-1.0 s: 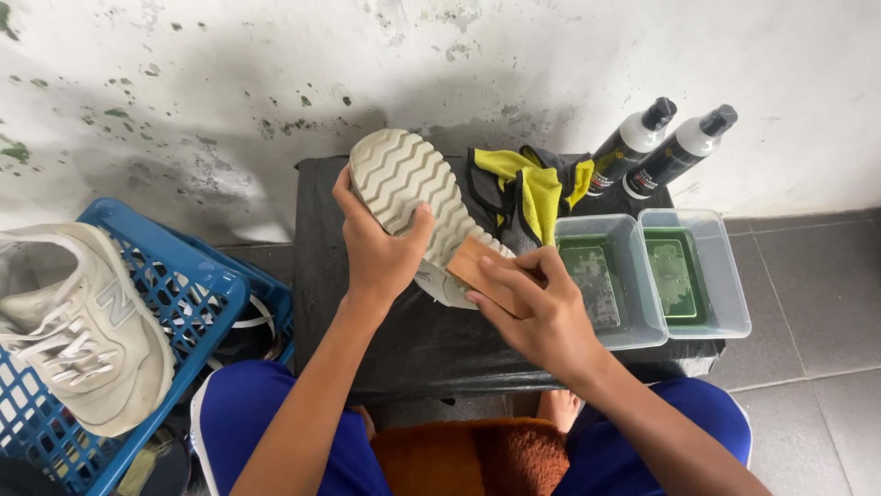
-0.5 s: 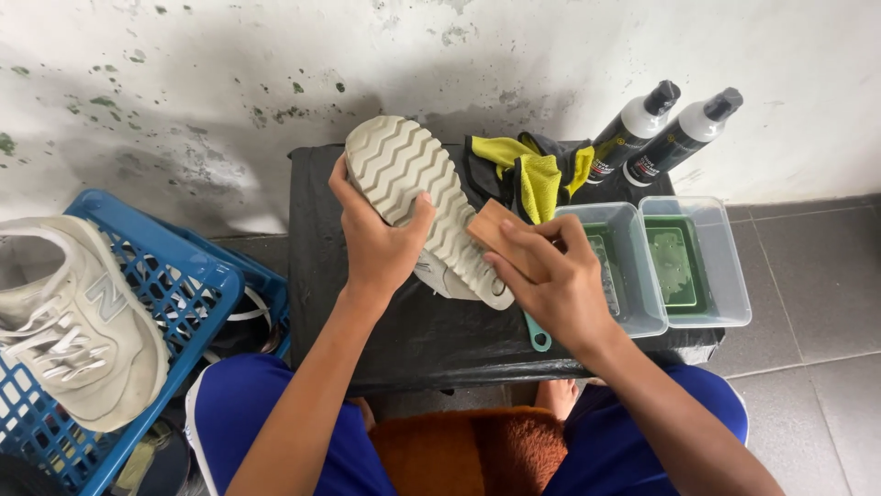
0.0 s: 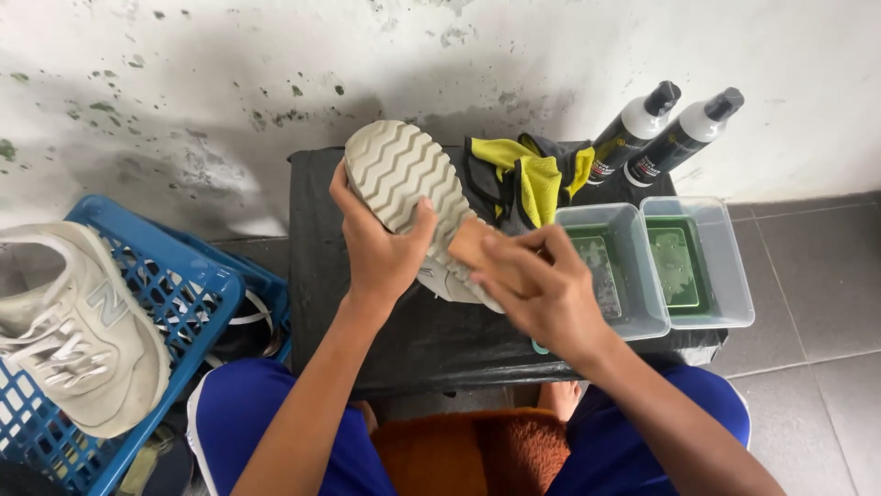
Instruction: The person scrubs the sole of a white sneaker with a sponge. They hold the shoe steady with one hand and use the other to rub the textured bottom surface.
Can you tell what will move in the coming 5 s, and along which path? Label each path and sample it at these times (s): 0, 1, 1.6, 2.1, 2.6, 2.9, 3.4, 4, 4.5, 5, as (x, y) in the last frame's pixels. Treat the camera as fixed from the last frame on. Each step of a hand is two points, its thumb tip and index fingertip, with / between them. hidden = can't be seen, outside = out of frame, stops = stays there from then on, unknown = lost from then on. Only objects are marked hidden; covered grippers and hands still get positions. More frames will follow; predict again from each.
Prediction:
orange-brown rectangular scrubbing block: (493, 258) (495, 248) (483, 248) (479, 260) (498, 233) (495, 234) (479, 258) (500, 231) (475, 267) (491, 254)
right hand: (476, 284)/(485, 243) (478, 274)/(488, 236) (466, 275)/(475, 235) (462, 288)/(471, 243) (481, 259)/(493, 217) (475, 264)/(488, 219) (461, 289)/(471, 244) (480, 258)/(496, 216) (461, 300)/(467, 256) (475, 278)/(485, 236)

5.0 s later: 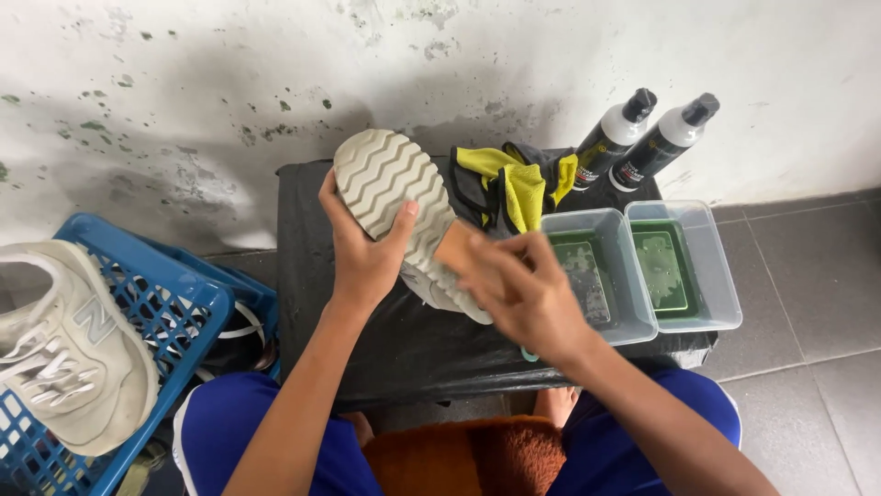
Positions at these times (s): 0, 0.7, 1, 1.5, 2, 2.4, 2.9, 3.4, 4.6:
orange-brown rectangular scrubbing block: (476, 260) (484, 272) (468, 288) (506, 244) (473, 268) (496, 232) (459, 275) (471, 262) (482, 246)
left hand: (410, 207)/(348, 164) (411, 207)/(350, 161) (410, 208)/(349, 160) (412, 212)/(352, 163) (389, 201)/(353, 157) (406, 213)/(359, 159) stops
right hand: (462, 285)/(470, 243) (471, 296)/(476, 255) (456, 318)/(460, 270) (486, 270)/(502, 225) (461, 300)/(465, 250) (481, 257)/(498, 207) (450, 305)/(455, 258) (454, 291)/(464, 244) (467, 271)/(482, 226)

